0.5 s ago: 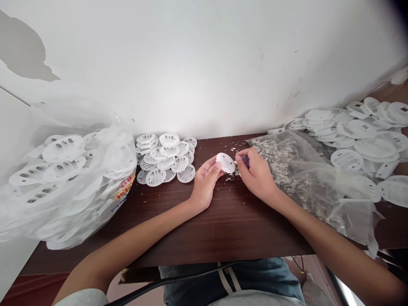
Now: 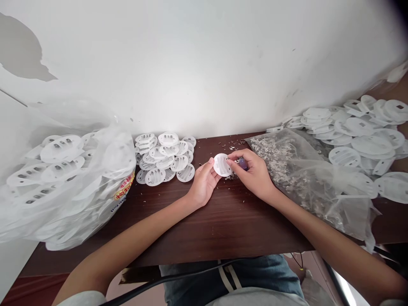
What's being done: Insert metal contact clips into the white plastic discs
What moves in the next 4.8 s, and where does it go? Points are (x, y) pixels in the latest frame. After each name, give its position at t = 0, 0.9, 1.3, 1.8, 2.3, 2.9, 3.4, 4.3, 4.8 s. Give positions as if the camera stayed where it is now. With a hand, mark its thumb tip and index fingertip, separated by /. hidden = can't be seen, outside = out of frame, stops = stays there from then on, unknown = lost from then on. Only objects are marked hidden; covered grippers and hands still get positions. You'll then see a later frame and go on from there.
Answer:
white plastic disc: (222, 165) (226, 161) (228, 164) (227, 162) (224, 170) (218, 173) (217, 170) (216, 169) (221, 162)
small purple-handled screwdriver: (242, 163) (248, 158) (245, 159) (247, 173) (240, 167) (237, 168) (239, 167) (239, 166) (247, 169)
left hand: (215, 158)/(223, 160) (232, 173)/(219, 160) (233, 176)/(221, 163) (232, 174)/(220, 161) (222, 165)/(223, 166) (226, 173)/(219, 169) (223, 169)/(221, 167) (224, 169)/(221, 166) (209, 154)/(231, 167)

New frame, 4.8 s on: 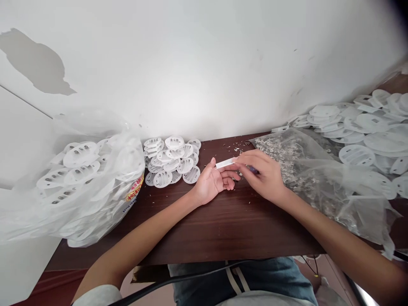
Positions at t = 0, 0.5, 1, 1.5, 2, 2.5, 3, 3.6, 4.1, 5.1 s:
white plastic disc: (225, 163) (214, 157) (215, 158) (219, 159) stops
small purple-handled screwdriver: (251, 170) (244, 163) (230, 168) (234, 168) (233, 168) (232, 169) (232, 169) (230, 170) (233, 165) (236, 170)
left hand: (213, 156)/(236, 168) (223, 161)/(219, 158) (223, 161)/(218, 157) (225, 164)/(220, 159) (226, 165)/(218, 159) (225, 165)/(218, 160) (226, 165)/(218, 162) (228, 167)/(219, 168) (225, 164)/(217, 162) (226, 166)/(219, 160)
right hand: (238, 166)/(232, 164) (234, 168)/(234, 161) (230, 170)/(229, 170) (232, 169)/(231, 170) (231, 169)/(231, 171) (231, 170)/(232, 173) (231, 170)/(231, 172) (232, 170)/(232, 174) (234, 167)/(233, 169) (229, 173)/(227, 169)

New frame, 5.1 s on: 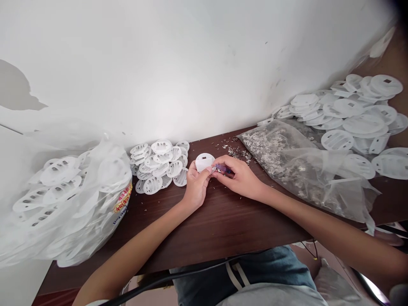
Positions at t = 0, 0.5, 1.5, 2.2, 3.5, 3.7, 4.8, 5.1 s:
white plastic disc: (205, 162) (207, 163) (209, 161) (210, 163) (204, 163) (206, 163) (211, 167) (213, 166)
small purple-handled screwdriver: (222, 169) (223, 170) (224, 167) (221, 169) (218, 168) (218, 169) (252, 151) (249, 153)
left hand: (212, 166)/(206, 161) (214, 167)/(210, 163) (214, 167)/(206, 160) (214, 168)/(207, 161) (213, 167)/(203, 162) (214, 168)/(207, 164) (220, 171)/(211, 166) (221, 171)/(213, 164)
right hand: (216, 173)/(213, 169) (217, 170)/(216, 172) (217, 171)/(221, 168) (217, 172)/(220, 171) (218, 170)/(221, 173) (218, 169)/(222, 173) (249, 153)/(250, 156) (250, 154)/(249, 156)

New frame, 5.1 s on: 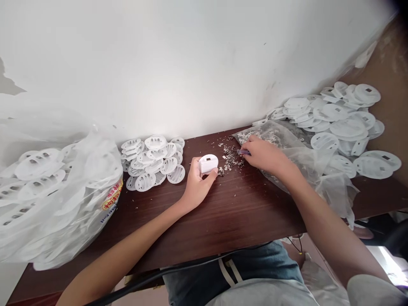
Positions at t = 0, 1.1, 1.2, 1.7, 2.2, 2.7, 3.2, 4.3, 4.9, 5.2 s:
white plastic disc: (208, 164) (220, 169) (220, 170) (220, 169) (220, 168) (214, 173) (207, 167) (203, 159) stops
small purple-handled screwdriver: (244, 152) (230, 156) (230, 157) (228, 158) (223, 155) (227, 164) (229, 166) (219, 164) stops
left hand: (216, 169)/(209, 162) (213, 173)/(222, 173) (213, 174)/(223, 173) (213, 174)/(223, 172) (212, 174)/(223, 172) (215, 174)/(220, 165) (212, 169)/(212, 165) (211, 163)/(207, 158) stops
right hand: (245, 153)/(243, 156) (224, 163)/(222, 160) (224, 163)/(221, 161) (221, 163)/(218, 163) (220, 155)/(221, 161) (217, 165)/(222, 162) (220, 157)/(217, 164) (215, 166)/(216, 169) (215, 167)/(215, 170) (214, 169)/(215, 172)

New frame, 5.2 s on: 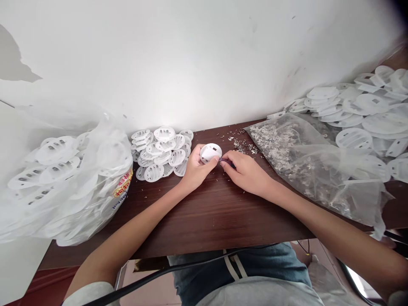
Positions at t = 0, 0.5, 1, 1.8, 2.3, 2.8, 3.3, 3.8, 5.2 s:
white plastic disc: (210, 153) (212, 155) (212, 156) (209, 154) (210, 153) (211, 153) (214, 157) (205, 152) (147, 125)
left hand: (219, 157)/(212, 151) (219, 158)/(213, 155) (219, 160)/(213, 158) (216, 156)/(210, 153) (216, 155)/(211, 153) (218, 156)/(212, 153) (219, 161)/(219, 157) (214, 153)/(206, 149) (166, 129)/(154, 117)
right hand: (222, 162)/(223, 166) (221, 164)/(226, 163) (221, 164)/(227, 165) (222, 165)/(222, 163) (222, 165)/(220, 166) (222, 164)/(219, 166) (222, 163)/(221, 166) (224, 153)/(223, 157) (220, 154)/(220, 163)

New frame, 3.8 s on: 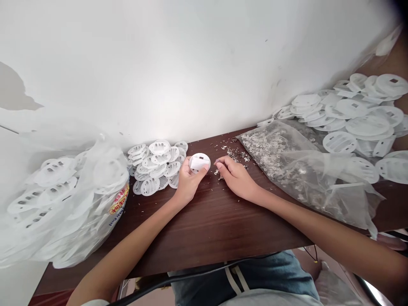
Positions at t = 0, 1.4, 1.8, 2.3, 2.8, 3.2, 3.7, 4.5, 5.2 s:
white plastic disc: (200, 163) (143, 141) (150, 139) (146, 145) stops
small purple-handled screwdriver: (220, 162) (220, 165) (217, 178) hidden hidden hidden (252, 154) (233, 161) (228, 168)
white plastic disc: (340, 143) (340, 143) (340, 143) (340, 143) (342, 135) (243, 116) (211, 163) (215, 177) (213, 177)
left hand: (207, 165)/(200, 161) (161, 144)/(149, 134) (162, 136)/(152, 133) (295, 132)/(284, 135) (334, 131)/(324, 135) (244, 109)/(236, 107) (212, 162)/(211, 154) (210, 163)/(217, 166) (206, 166)/(209, 160)
right hand: (217, 164)/(216, 167) (212, 166)/(213, 174) (208, 179)/(208, 183) (208, 187)/(207, 183) (212, 195)/(213, 189) (213, 184)/(214, 182) (253, 156)/(257, 161) (225, 164)/(224, 165) (215, 171)/(214, 170)

